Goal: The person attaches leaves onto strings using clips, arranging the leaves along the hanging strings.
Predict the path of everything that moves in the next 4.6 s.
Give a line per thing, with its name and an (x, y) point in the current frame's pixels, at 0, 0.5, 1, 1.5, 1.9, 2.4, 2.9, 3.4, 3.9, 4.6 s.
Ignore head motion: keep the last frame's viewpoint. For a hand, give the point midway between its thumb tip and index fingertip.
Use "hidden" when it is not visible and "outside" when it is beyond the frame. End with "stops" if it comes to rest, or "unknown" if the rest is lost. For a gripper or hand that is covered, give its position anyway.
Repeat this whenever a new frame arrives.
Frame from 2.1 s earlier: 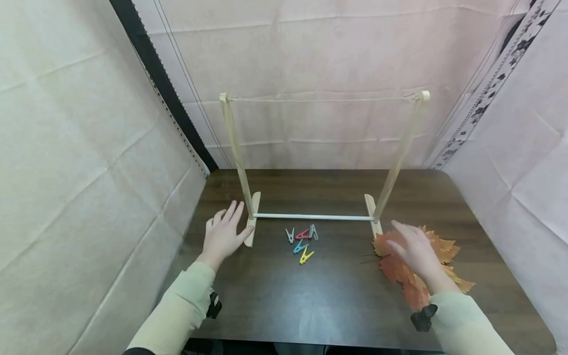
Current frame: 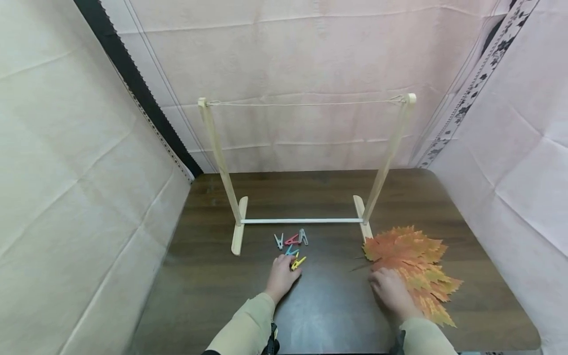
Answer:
yellow clothespin: (297, 262) (297, 262) (300, 261) (304, 252) (299, 242) (286, 224) (270, 200) (253, 179) (244, 150) (230, 118)
red-orange maple leaf: hidden hidden hidden hidden (392, 273) (381, 254) (358, 236) (332, 225) (316, 215) (300, 208)
left hand: (297, 264) (298, 263) (300, 263) (302, 253) (298, 242) (284, 216) (266, 194) (251, 174) (239, 147) (225, 114)
right hand: (367, 281) (360, 268) (361, 269) (366, 251) (378, 237) (378, 216) (363, 207) (342, 198) (324, 190) (305, 181)

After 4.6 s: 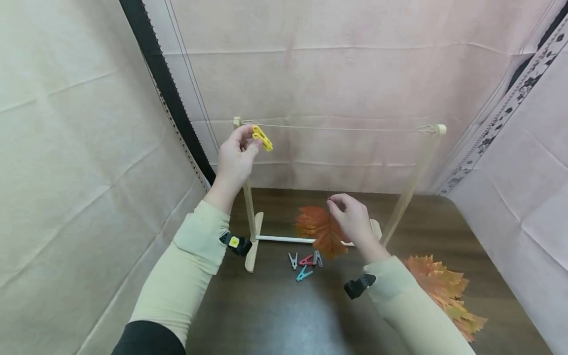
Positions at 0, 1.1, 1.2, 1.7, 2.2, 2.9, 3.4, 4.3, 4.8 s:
yellow clothespin: (263, 138) (256, 109) (257, 109) (263, 112) (261, 111) (264, 117) (266, 124) stops
red-orange maple leaf: (323, 230) (297, 211) (294, 207) (281, 194) (276, 193) (268, 188) (270, 191) (273, 185) (275, 185)
left hand: (258, 134) (253, 104) (256, 103) (261, 104) (258, 103) (261, 106) (258, 106) (243, 144) (246, 168)
right hand: (327, 202) (295, 177) (292, 173) (274, 158) (269, 155) (265, 151) (272, 157) (317, 179) (332, 189)

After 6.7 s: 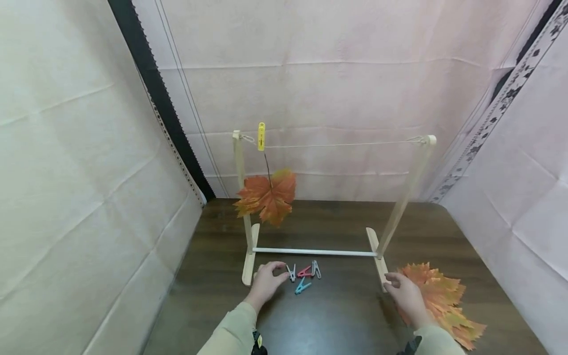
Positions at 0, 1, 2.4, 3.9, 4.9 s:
blue clothespin: (302, 287) (302, 287) (302, 278) (298, 243) (296, 226)
orange maple leaf with yellow-green edges: hidden (431, 340) (429, 336) (409, 319) (384, 298)
left hand: (285, 269) (303, 283) (303, 278) (297, 242) (294, 223)
right hand: (383, 280) (393, 318) (388, 311) (389, 267) (375, 247)

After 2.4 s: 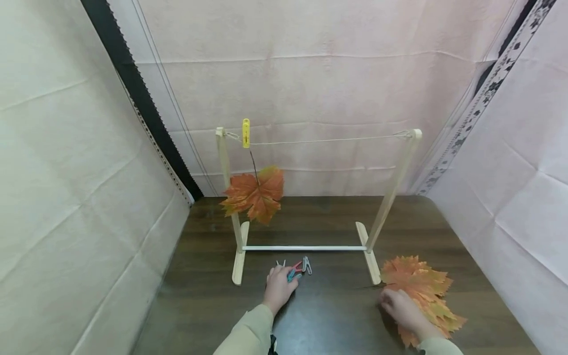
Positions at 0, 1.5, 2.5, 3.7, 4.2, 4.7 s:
blue clothespin: (292, 275) (288, 240) (284, 224) (276, 189) (277, 180) (278, 162)
orange maple leaf with yellow-green edges: (417, 326) (398, 312) (374, 292) (349, 259) (344, 251) (334, 242)
left hand: (293, 275) (286, 240) (283, 221) (275, 188) (276, 178) (276, 158)
right hand: (378, 304) (378, 261) (364, 241) (350, 218) (345, 211) (334, 202)

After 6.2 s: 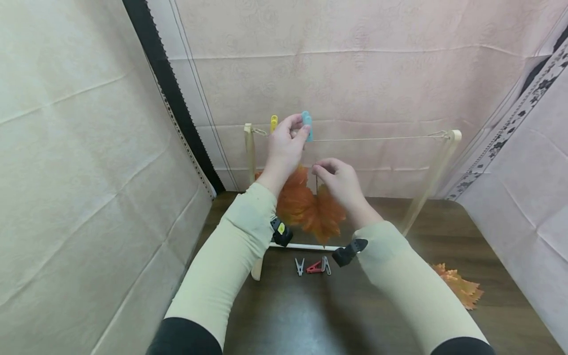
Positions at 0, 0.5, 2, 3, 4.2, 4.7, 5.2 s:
orange maple leaf with yellow-green edges: (316, 211) (311, 205) (307, 194) stops
left hand: (304, 121) (304, 120) (305, 123) (304, 133) (310, 182) (313, 202) (306, 220)
right hand: (312, 166) (309, 160) (306, 152) (318, 158) (340, 184) (346, 195) (352, 211)

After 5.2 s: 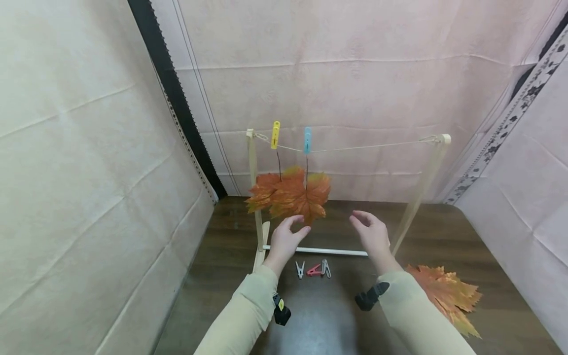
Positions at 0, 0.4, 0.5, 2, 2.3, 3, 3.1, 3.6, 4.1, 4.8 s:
left hand: (305, 222) (299, 233) (298, 237) (292, 261) (292, 264) (294, 263) (294, 264) (289, 267) (293, 269) (308, 272)
right hand: (350, 213) (357, 225) (358, 230) (395, 272) (394, 276) (394, 278) (395, 279) (392, 286) (392, 297) (392, 303)

